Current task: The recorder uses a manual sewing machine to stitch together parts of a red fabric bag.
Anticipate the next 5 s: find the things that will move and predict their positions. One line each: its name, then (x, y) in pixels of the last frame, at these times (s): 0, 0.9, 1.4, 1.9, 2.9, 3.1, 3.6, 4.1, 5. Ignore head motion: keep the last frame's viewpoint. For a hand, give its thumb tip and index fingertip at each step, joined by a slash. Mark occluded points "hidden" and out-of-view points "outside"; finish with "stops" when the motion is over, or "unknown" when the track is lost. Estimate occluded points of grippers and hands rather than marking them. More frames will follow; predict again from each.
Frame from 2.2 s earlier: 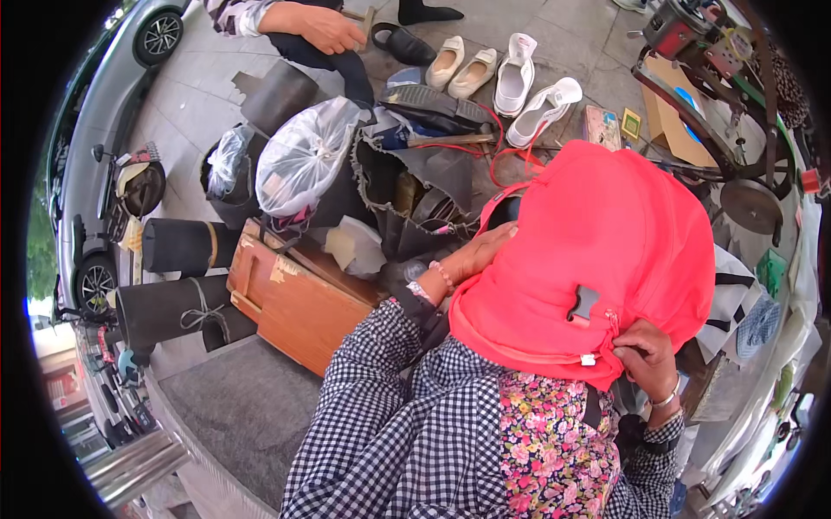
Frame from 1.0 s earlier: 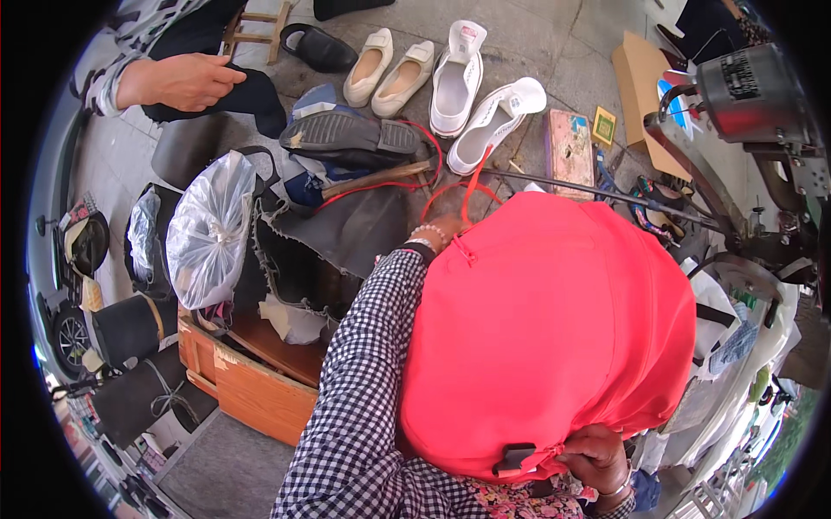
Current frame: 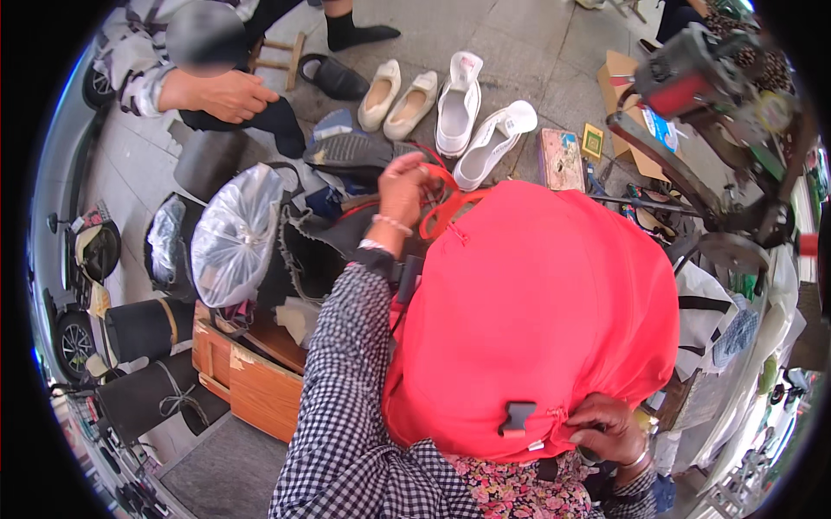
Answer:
red fabric backpack: (535, 318) (580, 447) (580, 447) (580, 447) (580, 447) (580, 447) (580, 447) (577, 359) (570, 360)
orange webbing strap: (441, 208) outside (602, 434) (607, 397) hidden (372, 513) outside (475, 494) (458, 465)
left hand: (425, 170)/(421, 157) outside (532, 421)/(556, 371) (525, 363)/(528, 358) unknown
right hand: (575, 439)/(575, 425) (566, 475)/(516, 434) (649, 341)/(624, 327) (688, 338)/(682, 324) (734, 479)/(731, 462) (575, 434)/(570, 418) (547, 507)/(544, 502) (592, 413)/(594, 406) (568, 400)/(564, 393)

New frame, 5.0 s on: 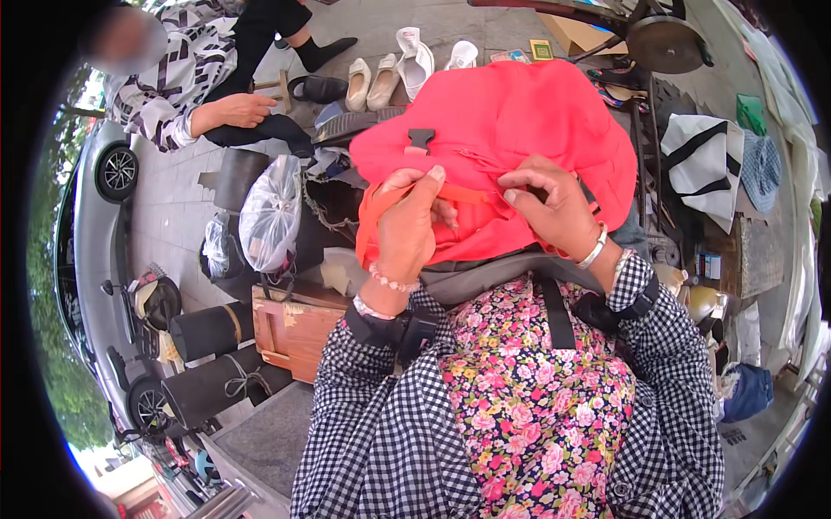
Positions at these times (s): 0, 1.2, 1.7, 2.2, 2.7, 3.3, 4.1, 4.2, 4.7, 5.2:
red fabric backpack: (493, 149) (495, 153) (497, 154) (499, 154) (501, 154) (502, 153) (515, 145) (519, 145) (512, 148) (513, 148)
orange webbing strap: (379, 205) (399, 211) (402, 215) (408, 217) (408, 216) (408, 217) (424, 209) (427, 209) (418, 215) (419, 214)
left hand: (434, 168)/(433, 177) (465, 197)/(475, 198) (471, 196)/(479, 201) (482, 186)/(491, 192) (484, 189)/(495, 191) (491, 185)/(502, 191) stops
right hand: (517, 192)/(508, 183) (509, 205)/(515, 195) (525, 200)/(510, 168) (533, 190)/(514, 162) (533, 193)/(514, 186) (539, 188)/(521, 178) (549, 203)/(553, 192) (544, 211)/(549, 202) stops

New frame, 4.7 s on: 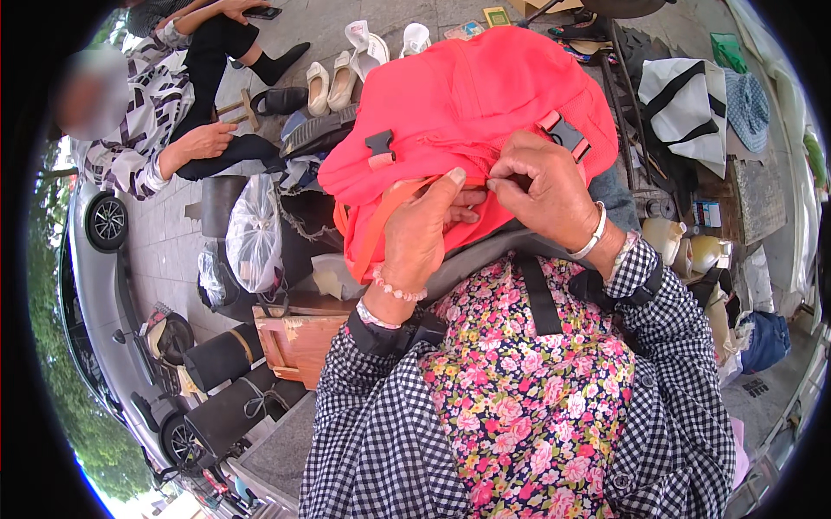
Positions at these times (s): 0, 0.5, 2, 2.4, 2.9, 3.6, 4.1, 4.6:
red fabric backpack: (465, 127) (466, 127) (444, 116) (423, 130) (405, 148) (440, 125) (444, 122) (446, 119)
orange webbing strap: (382, 214) (382, 212) (361, 202) (350, 217) (362, 219) (364, 208) (367, 206) (367, 199)
left hand: (455, 174)/(466, 172) (455, 172)/(465, 173) (433, 151)/(438, 150) (439, 145)/(438, 160) (448, 139)/(453, 148) (435, 123)/(465, 159) (451, 136)/(463, 145) (447, 142)/(467, 143)
right hand: (506, 185)/(509, 180) (508, 185)/(512, 181) (486, 154)/(473, 144) (473, 151)/(468, 136) (480, 145)/(474, 135) (489, 146)/(489, 135) (493, 149)/(491, 136) (515, 158)/(527, 136)

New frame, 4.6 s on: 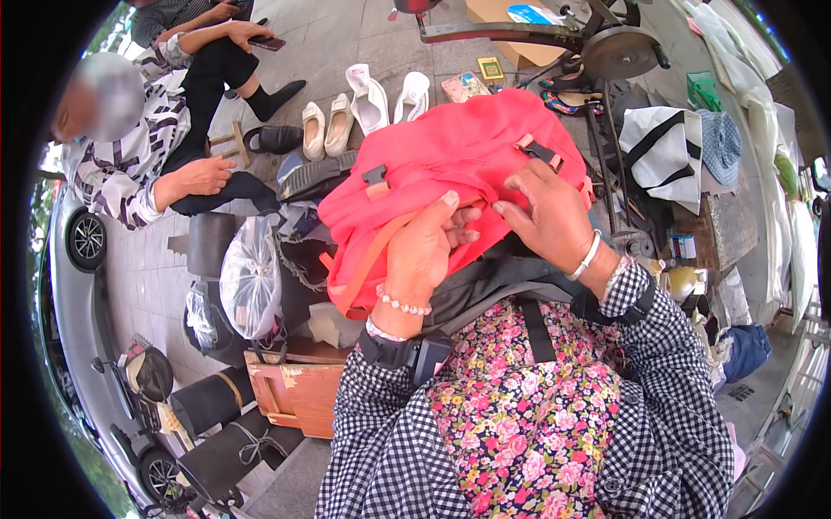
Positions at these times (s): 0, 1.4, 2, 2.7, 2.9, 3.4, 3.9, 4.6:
red fabric backpack: (448, 175) (362, 114) (364, 115) (369, 116) (372, 121) (375, 123) stops
orange webbing strap: (377, 247) (353, 110) (362, 116) (371, 119) (376, 123) (382, 125) stops
left hand: (450, 196)/(465, 197) (399, 56)/(406, 55) (407, 56)/(412, 51) (406, 61)/(411, 57) (411, 65)/(410, 60) (414, 66)/(412, 60) (416, 63)/(414, 60) (417, 59)/(418, 54)
right hand: (508, 209)/(517, 190) (510, 82)/(504, 86) (558, 30)/(559, 35) (519, 38)/(529, 43) (516, 35)/(526, 42) (512, 41)/(521, 44) (523, 34)/(537, 43) (452, 31)/(446, 40)

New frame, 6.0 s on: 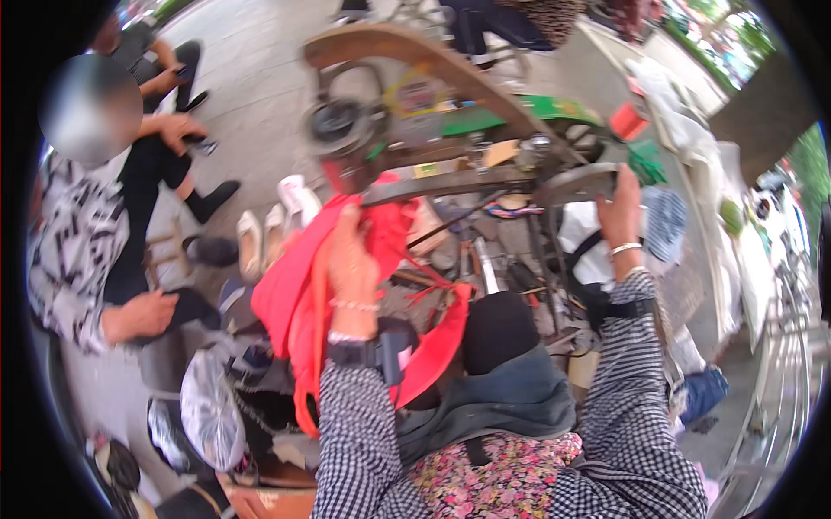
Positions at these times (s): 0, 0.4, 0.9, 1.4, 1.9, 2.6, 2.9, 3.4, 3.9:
red fabric backpack: (325, 272) (318, 286) (322, 291) (319, 288) (320, 288) (320, 283) (323, 286) (352, 266) (322, 282)
orange webbing strap: (318, 285) (327, 297) (332, 295) (330, 293) (329, 292) (324, 289) (323, 293) (335, 260) (321, 297)
left hand: (348, 208)/(358, 200) (355, 209)/(351, 203) (356, 210)/(352, 203) (355, 209)/(352, 202) (355, 206)/(354, 201) (352, 200)/(352, 197) (347, 207)/(349, 204) (301, 181)/(299, 164) (380, 236)/(363, 205)
right hand: (602, 197)/(623, 165) (616, 187)/(618, 172) (542, 213)/(551, 207) (586, 188)/(596, 184) (619, 186)/(623, 185) (614, 191)/(616, 193) (535, 216)/(541, 217) (528, 215)/(533, 211) (527, 216)/(531, 210)

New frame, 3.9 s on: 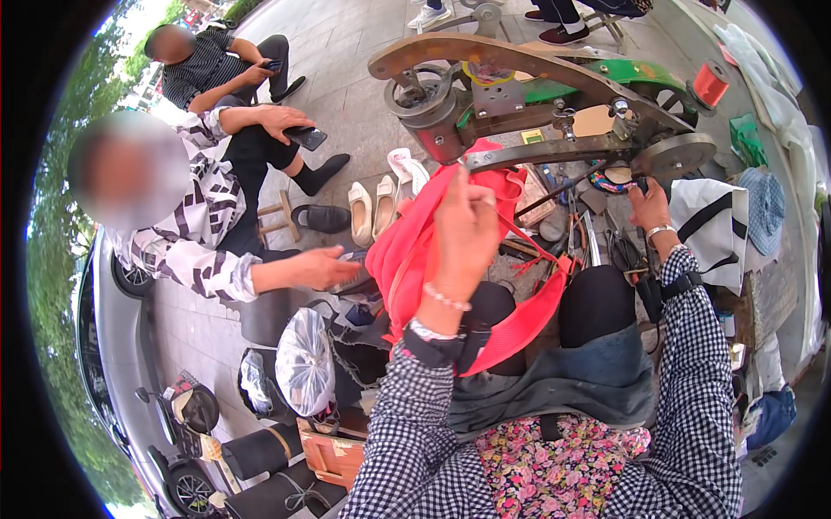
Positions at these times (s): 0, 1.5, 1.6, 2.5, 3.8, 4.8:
red fabric backpack: (428, 240) (425, 242) (425, 242) (420, 242) (429, 246) (447, 234)
left hand: (483, 198)/(467, 170) (444, 174)/(450, 176) (446, 174)/(451, 175) (451, 178)/(449, 178) (447, 184)/(450, 183) (444, 173)/(411, 150)
right hand: (632, 189)/(637, 183) (638, 181)/(643, 179) (638, 182)/(643, 179) (702, 161)/(712, 153) (697, 172)/(703, 177) (633, 193)/(641, 191)

